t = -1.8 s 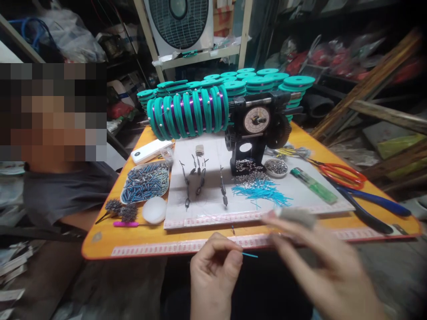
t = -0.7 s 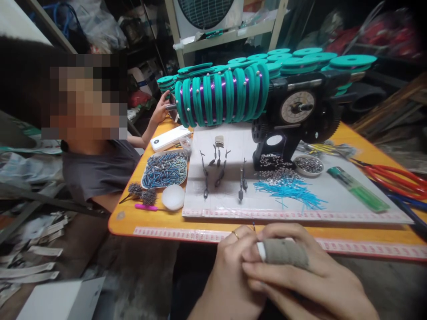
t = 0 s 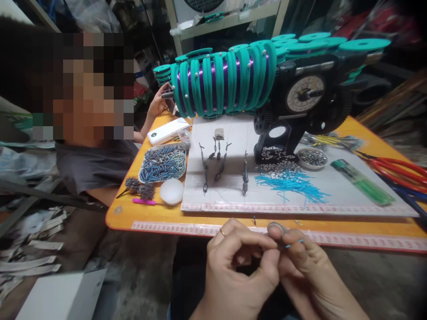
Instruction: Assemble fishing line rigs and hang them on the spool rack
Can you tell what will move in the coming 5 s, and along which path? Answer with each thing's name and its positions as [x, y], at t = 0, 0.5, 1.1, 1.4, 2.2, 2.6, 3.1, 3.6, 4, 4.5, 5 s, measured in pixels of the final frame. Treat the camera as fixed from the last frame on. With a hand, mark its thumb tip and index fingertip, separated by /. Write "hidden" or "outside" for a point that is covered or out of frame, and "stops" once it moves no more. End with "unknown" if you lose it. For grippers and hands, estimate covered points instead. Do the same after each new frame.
short blue tube sleeve: [292, 244] [282, 250] [281, 252] [285, 246] hidden hidden hidden hidden hidden hidden hidden
fishing line rig with dark sinker: [244, 188] [240, 187] [241, 187] [232, 185] [235, 175] stops
left hand: [270, 250]/[276, 252] [266, 251]/[274, 253] [265, 253]/[272, 257] [268, 250]/[276, 253] [261, 240]/[270, 247] [265, 244]/[278, 243] [250, 231]/[257, 238] stops
right hand: [282, 245]/[274, 241] [281, 246]/[268, 245] [278, 247]/[267, 247] [275, 249]/[269, 246] [274, 252]/[274, 241] [266, 253]/[266, 248] [319, 158]/[316, 152] [325, 165]/[320, 161] [330, 152]/[322, 148] [290, 240]/[291, 233] [281, 235]/[290, 226]

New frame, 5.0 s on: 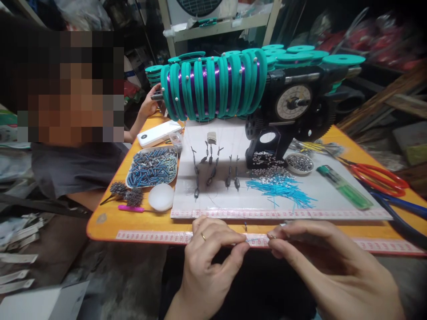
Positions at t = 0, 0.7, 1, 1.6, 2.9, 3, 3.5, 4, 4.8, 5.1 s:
fishing line rig with dark sinker: [228, 181] [226, 182] [226, 182] [226, 182] [207, 183] [206, 183] [209, 183] [215, 184] [210, 184] [208, 187]
small metal swivel: [270, 239] [251, 245] [260, 247] [262, 252] hidden hidden hidden hidden hidden hidden
left hand: [241, 240]/[246, 244] [246, 246]/[248, 247] [248, 249]/[248, 247] [247, 253]/[249, 255] [212, 216]/[215, 218] [211, 215]/[215, 218] [217, 212]/[219, 218] [226, 214]/[230, 217] [219, 214]/[223, 217] [214, 214]/[216, 217]
right hand: [272, 243]/[280, 233] [252, 256]/[249, 236] [262, 255]/[263, 244] [267, 258]/[266, 248] [260, 243]/[257, 212] [247, 248]/[239, 218] [256, 241]/[245, 214] [282, 241]/[268, 213] [285, 244]/[269, 215] [285, 245]/[270, 215]

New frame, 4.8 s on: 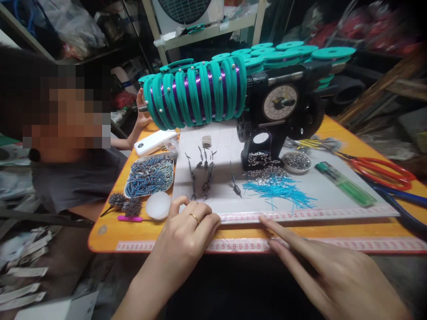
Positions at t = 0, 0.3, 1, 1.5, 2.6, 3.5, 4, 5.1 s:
fishing line rig with dark sinker: [205, 189] [203, 193] [200, 193] [231, 202] [232, 198] [232, 215] [228, 205] [227, 203]
left hand: [215, 220]/[219, 224] [210, 221]/[213, 223] [207, 219]/[210, 224] [223, 237]/[232, 239] [225, 242]/[222, 242] [237, 227]/[248, 230] [236, 251]/[248, 258] [238, 262]/[243, 272]
right hand: [284, 248]/[266, 218] [284, 249]/[267, 219] [283, 249]/[267, 218] [263, 264]/[250, 239] [249, 257]/[240, 251] unknown

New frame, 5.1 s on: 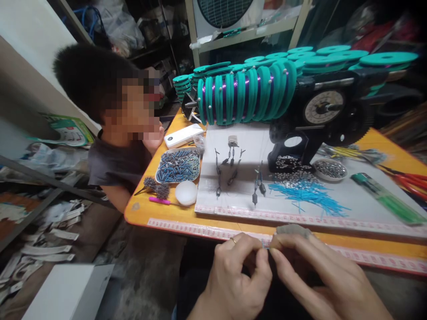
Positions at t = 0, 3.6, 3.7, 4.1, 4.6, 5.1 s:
short blue tube sleeve: [268, 248] [266, 259] [275, 264] [284, 268] [267, 256] [270, 257]
fishing line rig with dark sinker: [254, 198] [248, 205] [256, 208] [254, 209] [246, 204] [251, 206]
left hand: [262, 252]/[267, 263] [269, 265]/[268, 275] [277, 270]/[274, 278] [297, 273]/[273, 276] [263, 258]/[258, 270] [261, 254]/[267, 257]

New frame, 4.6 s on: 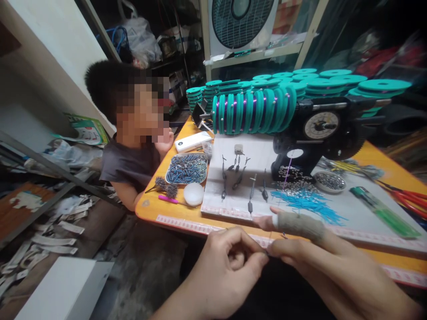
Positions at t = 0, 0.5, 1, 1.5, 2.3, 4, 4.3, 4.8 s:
short blue tube sleeve: [267, 252] [270, 255] [274, 257] [286, 265] hidden hidden hidden hidden
fishing line rig with dark sinker: [250, 206] [254, 208] [259, 209] [265, 211] [264, 212] [275, 219] [286, 221] [304, 224]
left hand: [264, 255]/[259, 265] [262, 250]/[268, 254] [279, 260]/[274, 270] [274, 268]/[282, 275] [293, 269]/[284, 281] [291, 278]/[303, 287] [286, 282]/[298, 288] [328, 285]/[293, 288]
right hand: [282, 254]/[258, 242] [265, 207]/[258, 211] [279, 266]/[274, 254] [299, 280]/[278, 261] [320, 261]/[304, 245] [314, 266]/[294, 260] [291, 238]/[277, 236] [308, 288]/[310, 299]

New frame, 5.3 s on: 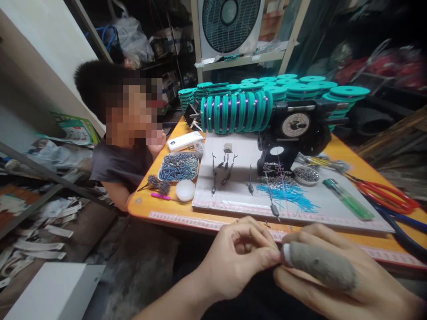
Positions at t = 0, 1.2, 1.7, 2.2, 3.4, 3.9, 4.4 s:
left hand: [297, 267]/[273, 262] [285, 260]/[270, 265] [276, 265]/[287, 273] [278, 258]/[271, 265] [278, 262]/[274, 269] [279, 256]/[264, 263] [275, 259]/[274, 266]

